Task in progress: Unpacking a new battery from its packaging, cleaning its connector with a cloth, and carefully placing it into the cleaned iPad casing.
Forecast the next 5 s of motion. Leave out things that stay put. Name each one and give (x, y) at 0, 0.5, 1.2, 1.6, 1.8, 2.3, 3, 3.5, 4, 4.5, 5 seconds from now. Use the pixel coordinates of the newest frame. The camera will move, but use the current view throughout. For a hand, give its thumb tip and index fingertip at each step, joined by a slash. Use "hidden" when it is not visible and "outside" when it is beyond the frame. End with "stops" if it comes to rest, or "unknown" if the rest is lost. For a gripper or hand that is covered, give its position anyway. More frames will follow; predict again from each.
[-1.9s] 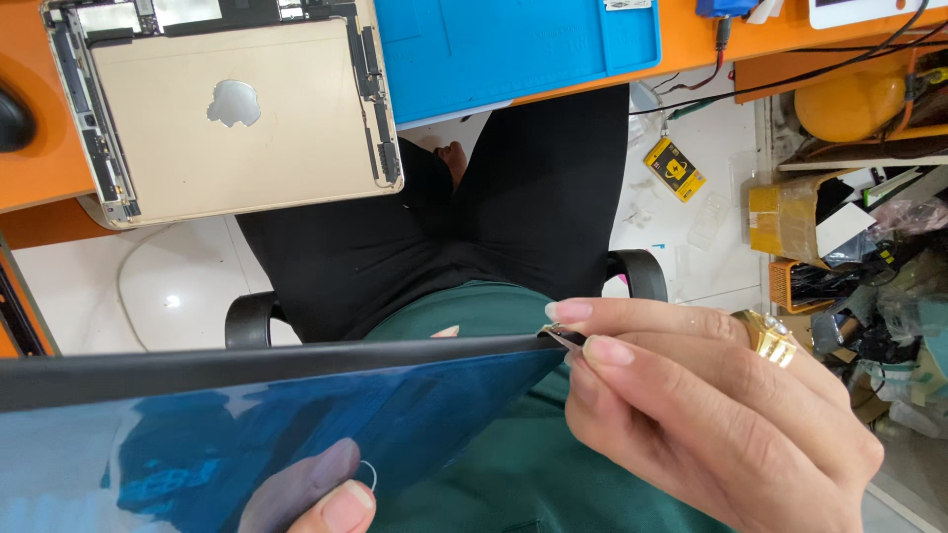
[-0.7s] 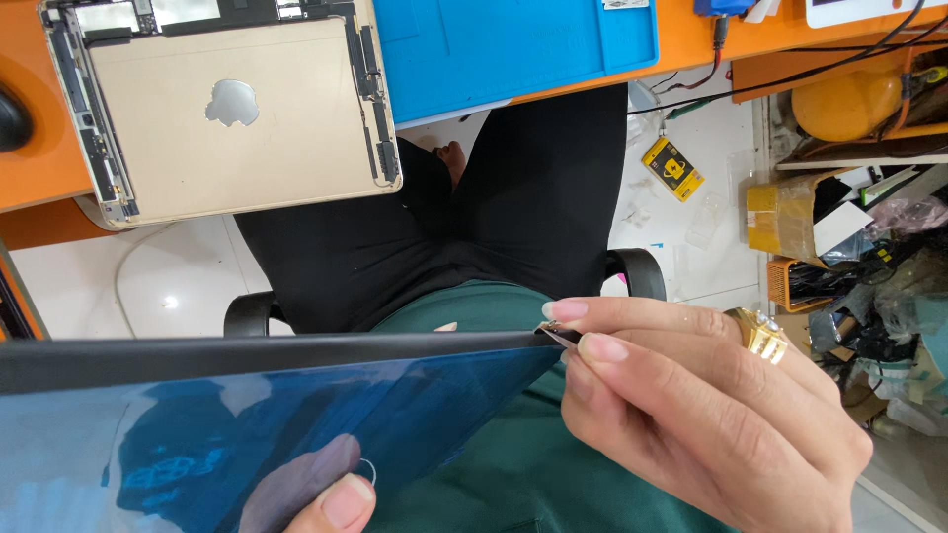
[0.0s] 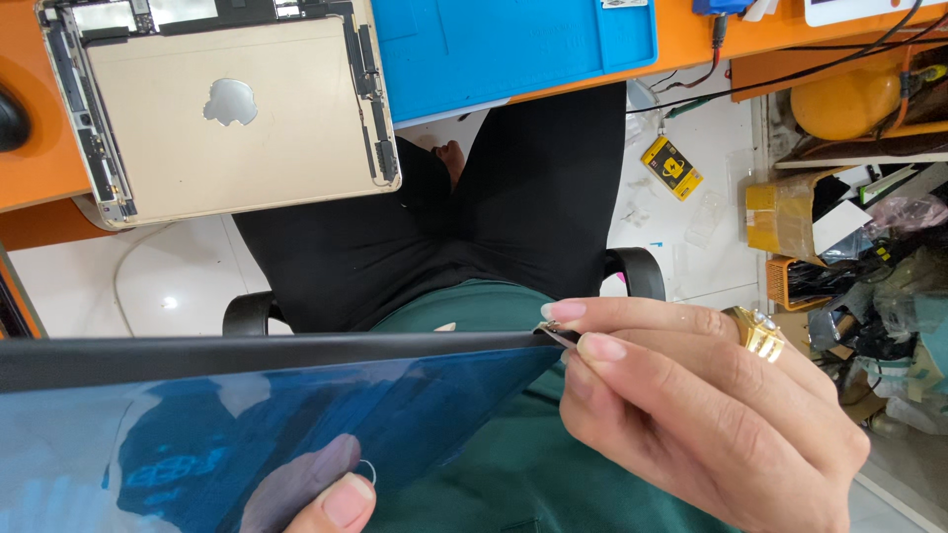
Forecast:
flat dark blue tablet battery: (244, 437) (244, 440) (243, 429) (348, 335) (359, 337) (209, 346) (204, 365) (325, 344) (161, 315) (408, 291) (344, 191)
small thin metal tool: (561, 339) (564, 341) (565, 339) (623, 264) (639, 245) (548, 326) (557, 309) (670, 192) (664, 64) outside outside
left hand: (369, 495)/(350, 492) (365, 484)/(354, 510) (362, 492)/(361, 482) (408, 424)/(369, 479) (399, 425)/(373, 468) (325, 417)/(313, 384) (345, 401)/(329, 366) (386, 448)/(392, 480) (282, 378)/(277, 343) (399, 359)/(419, 315) (209, 305)/(272, 339)
right hand: (575, 350)/(590, 346) (581, 358)/(595, 346) (579, 355)/(595, 356) (626, 264)/(640, 264) (629, 269)/(634, 243) (566, 367)/(590, 364) (577, 341)/(598, 337) (667, 224)/(667, 202) (759, 77)/(738, 121) outside (503, 155)/(486, 123)

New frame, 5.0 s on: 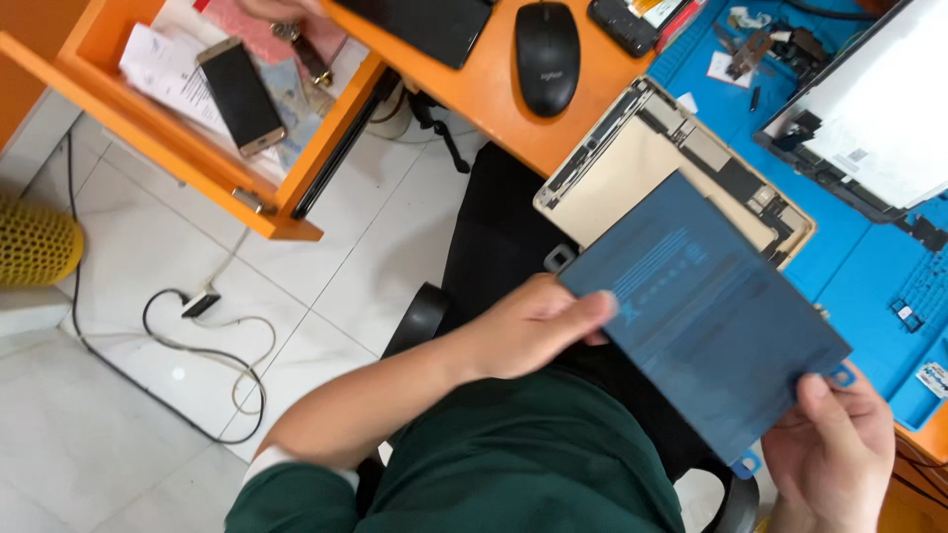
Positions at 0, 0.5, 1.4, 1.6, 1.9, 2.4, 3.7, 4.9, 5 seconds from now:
flat dark blue tablet battery: (704, 315) (661, 269) (850, 471) (880, 498) (840, 448) (765, 476) (725, 369) (713, 492) (710, 487)
gold iPad casing: (659, 181) (659, 181) (659, 181) (659, 181) (659, 181) (674, 212) (710, 275) (795, 460) (792, 460)
orange desk drawer: (207, 104) (207, 104) (207, 104) (254, 74) (372, 59) stops
left hand: (617, 318)/(581, 355) (550, 268)/(567, 306) (226, 118)/(129, 95) (190, 91)/(124, 78) (458, 210)/(448, 213) (580, 265)/(581, 247) (581, 351)/(597, 329) (684, 406)/(696, 379) (679, 406)/(684, 384)
right hand: (803, 386)/(799, 354) (807, 389)/(748, 331) outside/(931, 486) outside/(922, 503) outside/(873, 489) (767, 526)/(771, 470) (736, 418)/(751, 382) outside outside

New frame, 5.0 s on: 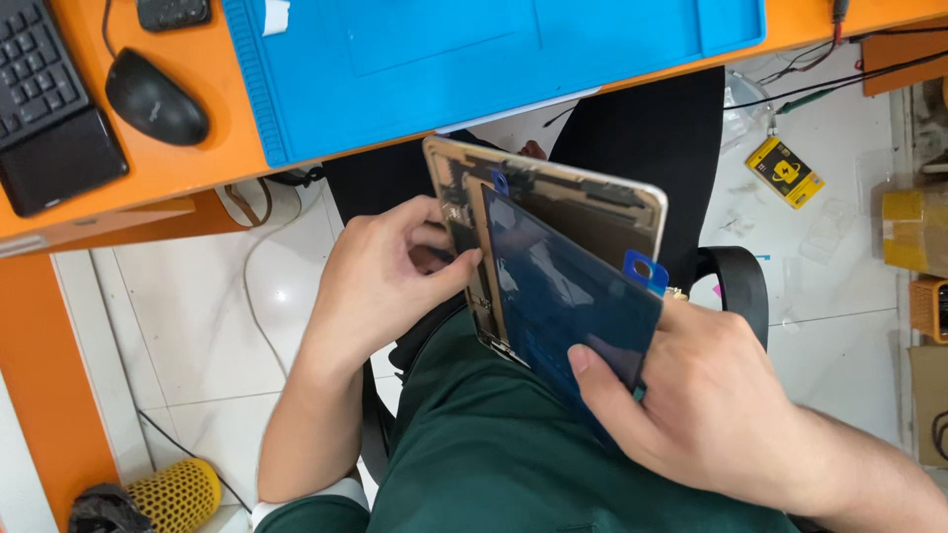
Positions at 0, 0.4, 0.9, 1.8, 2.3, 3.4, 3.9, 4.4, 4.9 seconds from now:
flat dark blue tablet battery: (567, 303) (544, 304) (529, 301) (539, 307) (541, 311) (547, 315) (552, 315) (543, 313) (543, 306)
gold iPad casing: (548, 237) (526, 245) (528, 258) (525, 263) (527, 264) (535, 265) (539, 264) (528, 260) (535, 255)
left hand: (475, 266)/(470, 243) (470, 272)/(455, 251) (462, 284)/(438, 270) (457, 288)/(432, 271) (457, 289)/(434, 267) (454, 289)/(437, 262) (457, 293)/(436, 273) (453, 283)/(428, 252) (459, 266)/(428, 202)
right hand: (581, 366)/(636, 375) (558, 375)/(631, 402) (549, 366)/(621, 397) (558, 358)/(611, 385) (557, 360)/(614, 387) (562, 359)/(628, 387) (566, 358)/(615, 381) (557, 361)/(613, 381) (557, 357)/(613, 379)

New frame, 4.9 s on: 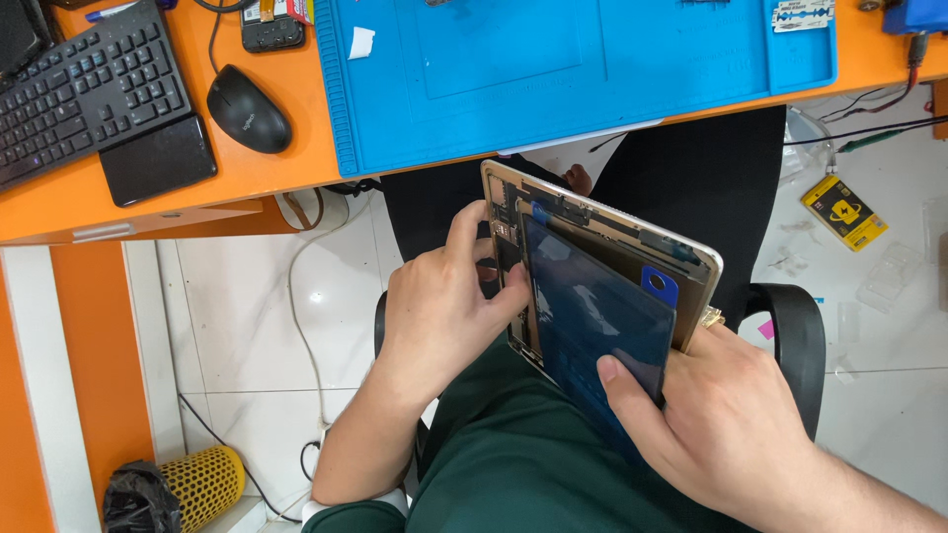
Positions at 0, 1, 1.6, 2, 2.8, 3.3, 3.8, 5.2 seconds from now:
flat dark blue tablet battery: (597, 323) (587, 320) (586, 320) (586, 320) (581, 320) (571, 318) stops
gold iPad casing: (597, 271) (590, 273) (586, 273) (586, 273) (575, 272) stops
left hand: (516, 277)/(492, 213) (507, 289)/(485, 222) (507, 290)/(484, 228) (508, 290)/(483, 226) (504, 290)/(482, 237) (506, 281)/(487, 247) (506, 287)/(485, 245) (499, 291)/(479, 253)
right hand: (609, 374)/(666, 403) (600, 370)/(670, 406) (598, 370)/(664, 405) (598, 369)/(668, 406) (594, 366)/(646, 394) (584, 362)/(650, 401) (587, 365)/(658, 401) (591, 364)/(639, 379)

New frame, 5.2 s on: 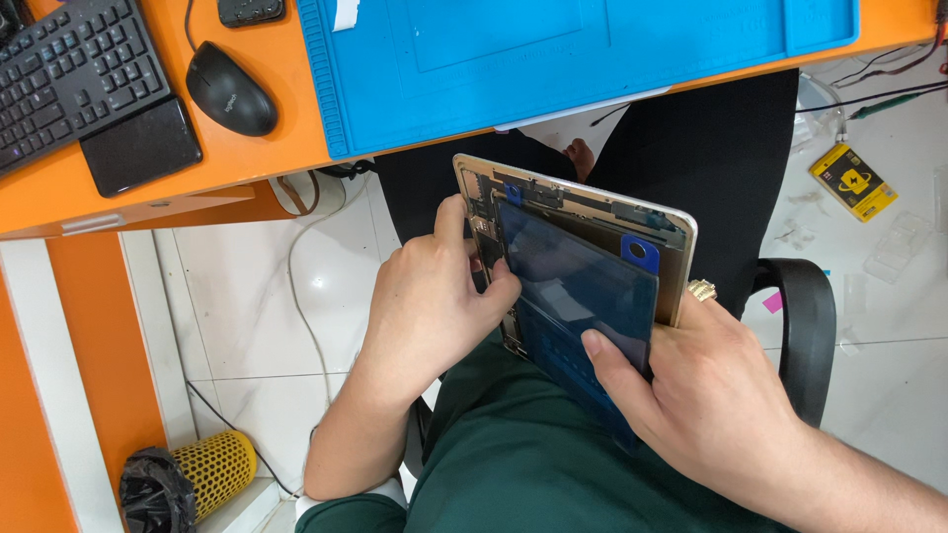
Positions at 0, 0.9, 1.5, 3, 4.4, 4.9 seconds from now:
right hand: (595, 351)/(644, 364) (598, 348)/(646, 367) (600, 344)/(645, 364) (595, 347)/(655, 379) stops

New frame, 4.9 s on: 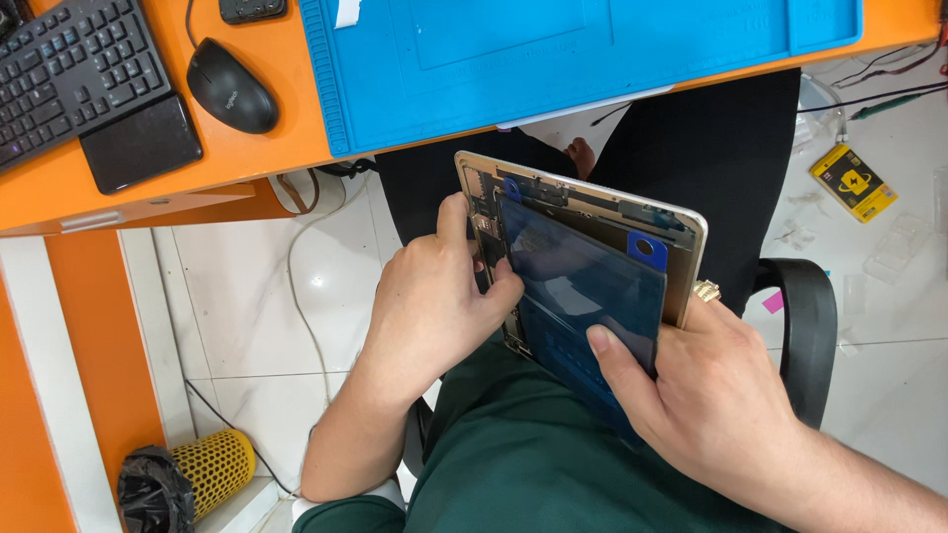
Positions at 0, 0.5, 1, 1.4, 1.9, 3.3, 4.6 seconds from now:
flat dark blue tablet battery: (584, 303) (581, 301) (573, 298) (578, 299) (581, 302) (593, 348) (574, 465)
gold iPad casing: (578, 252) (579, 249) (575, 249) (581, 247) (581, 248) (556, 226) (543, 303)
left hand: (500, 277)/(476, 240) (504, 273)/(476, 233) (505, 270)/(476, 231) (506, 270)/(477, 231) (503, 273)/(473, 237) (499, 262)/(488, 198) (504, 282)/(486, 227)
right hand: (601, 347)/(655, 380) (602, 340)/(646, 363) (590, 339)/(638, 358) (588, 338)/(653, 377) (594, 339)/(635, 354) (606, 378)/(620, 367) (605, 485)/(634, 491)

